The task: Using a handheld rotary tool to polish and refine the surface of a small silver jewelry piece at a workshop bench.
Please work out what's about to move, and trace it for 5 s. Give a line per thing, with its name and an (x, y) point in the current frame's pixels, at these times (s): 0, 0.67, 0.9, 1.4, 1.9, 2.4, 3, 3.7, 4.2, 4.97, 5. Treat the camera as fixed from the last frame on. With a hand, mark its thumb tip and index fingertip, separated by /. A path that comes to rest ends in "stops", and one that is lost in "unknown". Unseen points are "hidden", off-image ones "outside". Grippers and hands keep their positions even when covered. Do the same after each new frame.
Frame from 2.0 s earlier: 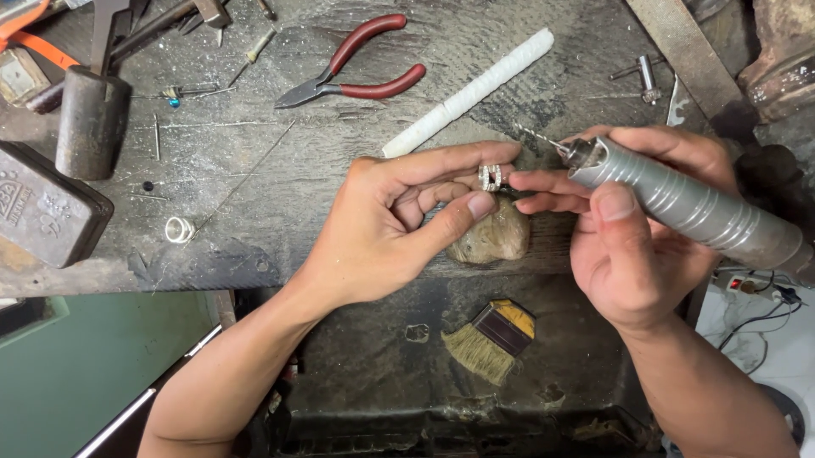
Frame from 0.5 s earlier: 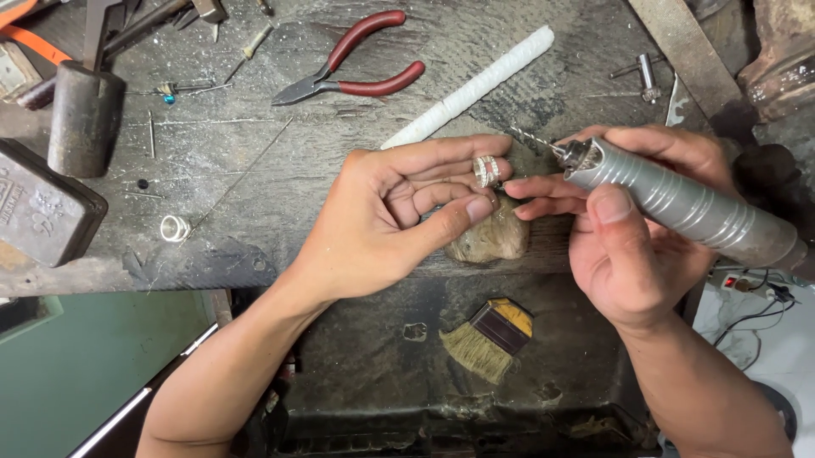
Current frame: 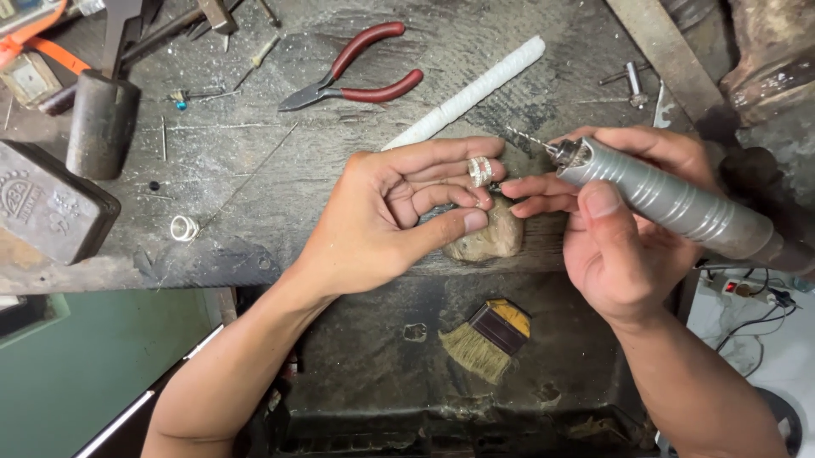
small silver ring: (480, 170) (481, 189) (483, 190) (479, 196) (477, 193) (481, 194) (485, 191) (484, 194) (488, 196) (484, 203) (485, 203)
silver rotary tool handpiece: (662, 198) (669, 197) (671, 193) (678, 189) (678, 187) (678, 186) (675, 187) (674, 186) (674, 186) (685, 174) (686, 174)
left hand: (483, 225)/(496, 144) (485, 208)/(492, 177) (486, 211)/(488, 181) (495, 217)/(489, 190) (497, 211)/(492, 189) (495, 212)/(492, 189) (489, 208)/(497, 178) (485, 203)/(494, 174) (487, 200)/(498, 174) (495, 217)/(493, 193) (495, 217)/(493, 194)
right hand: (592, 188)/(613, 141) (597, 182)/(612, 137) (605, 180)/(614, 133) (636, 174)/(617, 130) (632, 174)/(617, 130) (632, 176)/(617, 128) (630, 171)/(614, 128) (632, 171)/(613, 129) (630, 171)/(614, 128) (628, 156)/(641, 110) (628, 154)/(646, 110)

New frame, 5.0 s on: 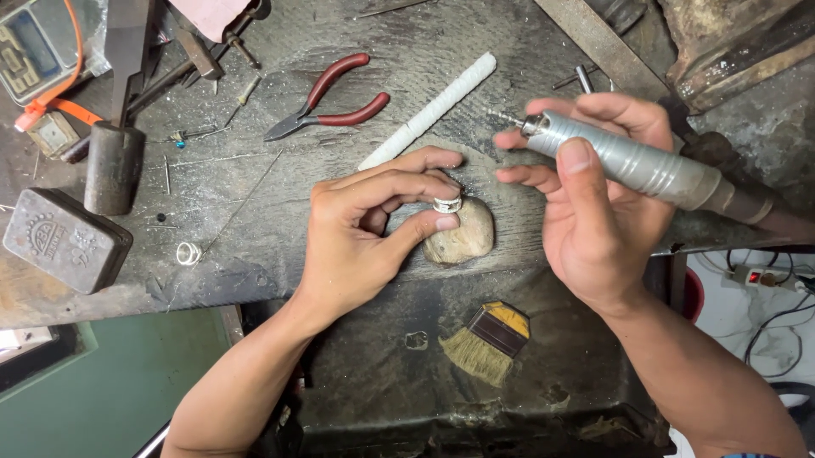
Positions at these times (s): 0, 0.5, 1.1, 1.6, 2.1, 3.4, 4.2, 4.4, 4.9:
small silver ring: (447, 205) (447, 204) (461, 203) stops
silver rotary tool handpiece: (624, 162) (641, 138) (630, 198) (625, 227) (617, 231) (613, 239) (612, 232) stops
left hand: (458, 217)/(453, 196) (459, 218)/(454, 194) (456, 214)/(467, 201) (458, 212)/(454, 206) (455, 208)/(427, 211) (453, 199)/(418, 216) (456, 198)/(418, 215) (460, 201)/(427, 217) (463, 201)/(430, 215)
right hand: (569, 148)/(584, 107) (603, 131)/(641, 91) (572, 198)/(594, 166) (564, 216)/(585, 193) (552, 222)/(584, 197) (535, 220)/(573, 196) (526, 214)/(568, 191) (527, 218)/(575, 195) (525, 219)/(572, 196)

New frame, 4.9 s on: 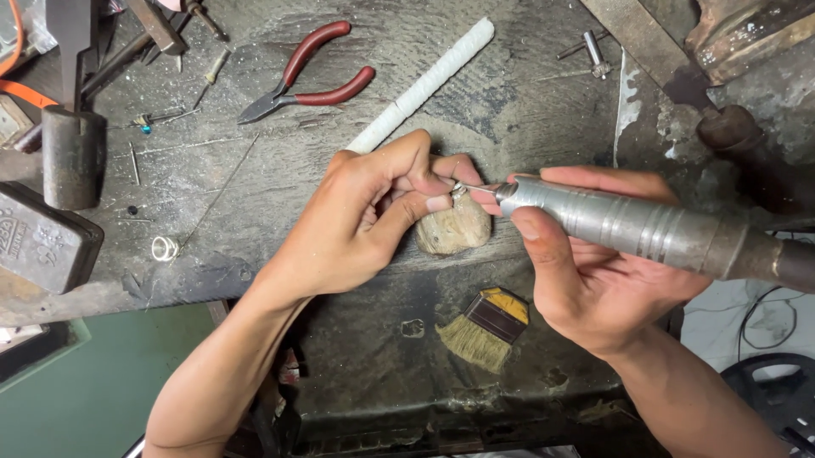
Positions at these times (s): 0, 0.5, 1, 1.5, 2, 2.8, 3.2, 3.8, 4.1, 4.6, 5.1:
silver rotary tool handpiece: (621, 223) (622, 220) (630, 225) (616, 235) (611, 228) (621, 228) (655, 165) (603, 75) (639, 118) (628, 229) (621, 232)
right hand: (524, 209)/(576, 183) (518, 202)/(566, 180) (537, 209)/(583, 181) (507, 209)/(559, 175) (497, 199)/(551, 175) (510, 208)/(556, 174) (555, 148)/(590, 115) (512, 70)/(528, 55) (544, 113)/(571, 65) (544, 213)/(581, 180) (542, 209)/(575, 181)

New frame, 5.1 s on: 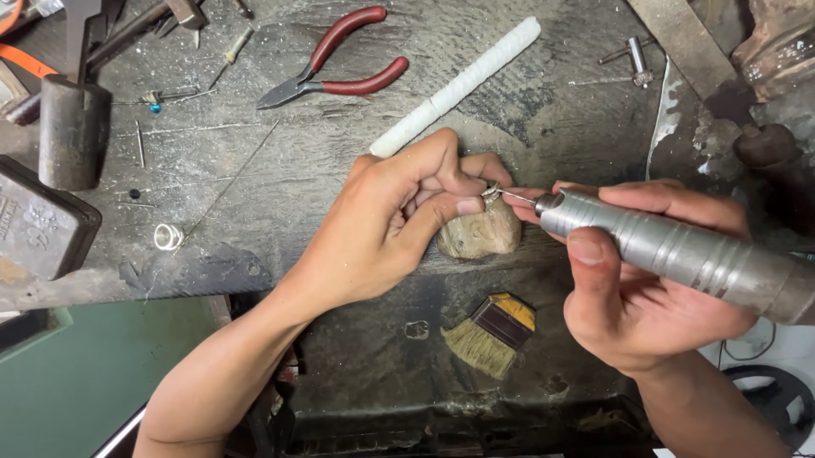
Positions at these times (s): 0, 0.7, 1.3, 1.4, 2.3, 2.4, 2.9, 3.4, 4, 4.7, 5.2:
silver rotary tool handpiece: (669, 249) (658, 252) (652, 243) (653, 242) (720, 231) (731, 174) (672, 87) (707, 204) (674, 243) (670, 227) (675, 221)
left hand: (477, 195)/(448, 207) (470, 195)/(439, 207) (462, 194)/(444, 204) (462, 193)/(444, 206) (481, 197)/(456, 205) (480, 194)/(462, 198) (475, 189)/(468, 179) (481, 199)/(436, 203) (483, 196)/(435, 201) (477, 198)/(452, 207) (481, 195)/(449, 205)
right hand: (585, 220)/(619, 192) (527, 206)/(581, 187) (537, 204)/(595, 185) (536, 202)/(602, 188) (594, 193)/(634, 170) (616, 147)/(646, 117) (570, 73)/(592, 47) (597, 188)/(630, 148) (579, 216)/(609, 193) (540, 202)/(578, 179) (538, 198)/(576, 174)

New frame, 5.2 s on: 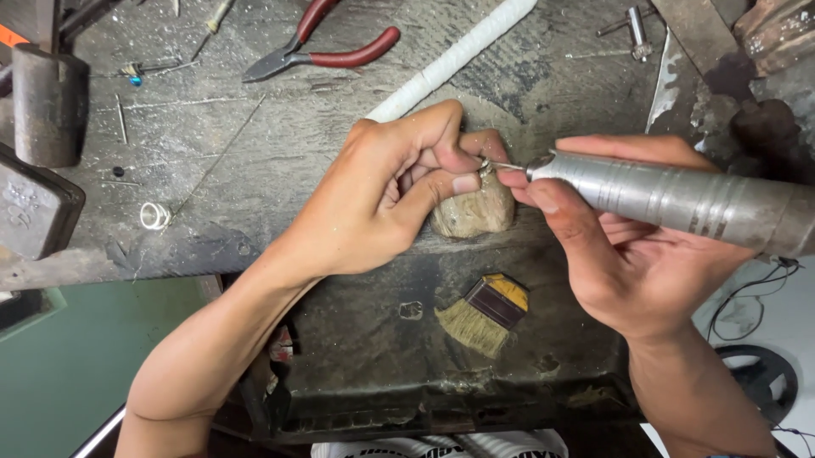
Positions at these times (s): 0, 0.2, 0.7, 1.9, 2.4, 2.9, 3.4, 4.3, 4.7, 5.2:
small silver ring: (485, 168) (488, 169) (486, 166) (488, 168) (481, 163) (486, 160) (479, 169) (487, 171) (486, 164) (483, 152)
silver rotary tool handpiece: (669, 198) (672, 202) (673, 209) (685, 217) (679, 225) (686, 221) (677, 215) (688, 213) (674, 222) (675, 214)
left hand: (474, 173)/(442, 182) (480, 174)/(446, 185) (478, 176)/(444, 180) (475, 172)/(442, 180) (470, 170)/(448, 163) (478, 179)/(453, 147) (488, 195)/(462, 160) (480, 176)/(484, 167) (467, 156)/(482, 155) (482, 176)/(488, 131)
right hand: (532, 175)/(571, 151) (531, 184)/(573, 154) (547, 190)/(587, 159) (554, 193)/(593, 166) (567, 200)/(600, 167) (577, 204)/(601, 163) (586, 200)/(608, 159) (598, 200)/(616, 155) (583, 211)/(608, 165) (586, 202)/(609, 157)

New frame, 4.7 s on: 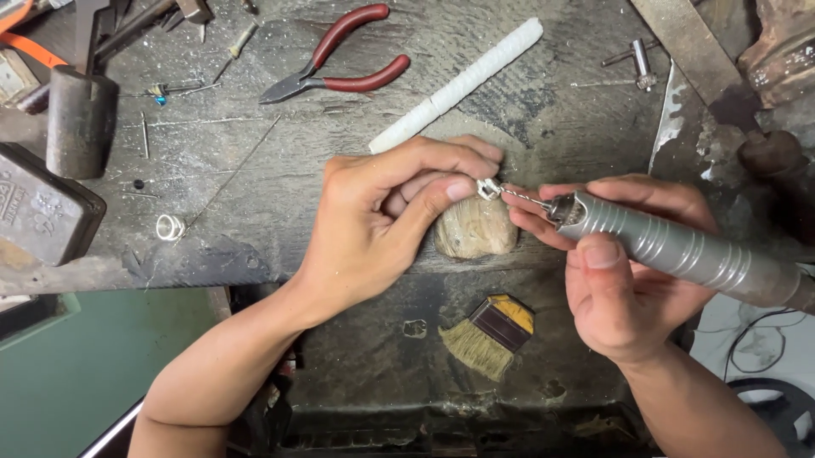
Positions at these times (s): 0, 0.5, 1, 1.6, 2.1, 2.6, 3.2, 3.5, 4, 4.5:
small silver ring: (489, 188) (486, 176) (486, 184) (493, 202) (492, 205) (489, 207) (490, 206) (482, 192) (481, 189) (472, 178)
silver rotary tool handpiece: (678, 251) (678, 242) (686, 241) (673, 290) (653, 305) (654, 305) (653, 307) (680, 315) (670, 298) (656, 292)
left hand: (471, 180)/(485, 180) (485, 199)/(492, 156) (476, 189)/(502, 162) (486, 206)/(495, 189) (480, 202)/(468, 212) (453, 199)/(452, 217) (468, 205)/(456, 220) (479, 201)/(493, 173) (477, 204)/(483, 160) (469, 195)/(483, 158)
right hand: (586, 236)/(612, 192) (589, 228)/(612, 184) (603, 229)/(652, 182) (577, 264)/(642, 232) (556, 265)/(621, 238) (535, 254)/(586, 221) (534, 256)/(589, 225) (559, 273)/(603, 230) (562, 266)/(616, 220) (563, 267)/(615, 222)

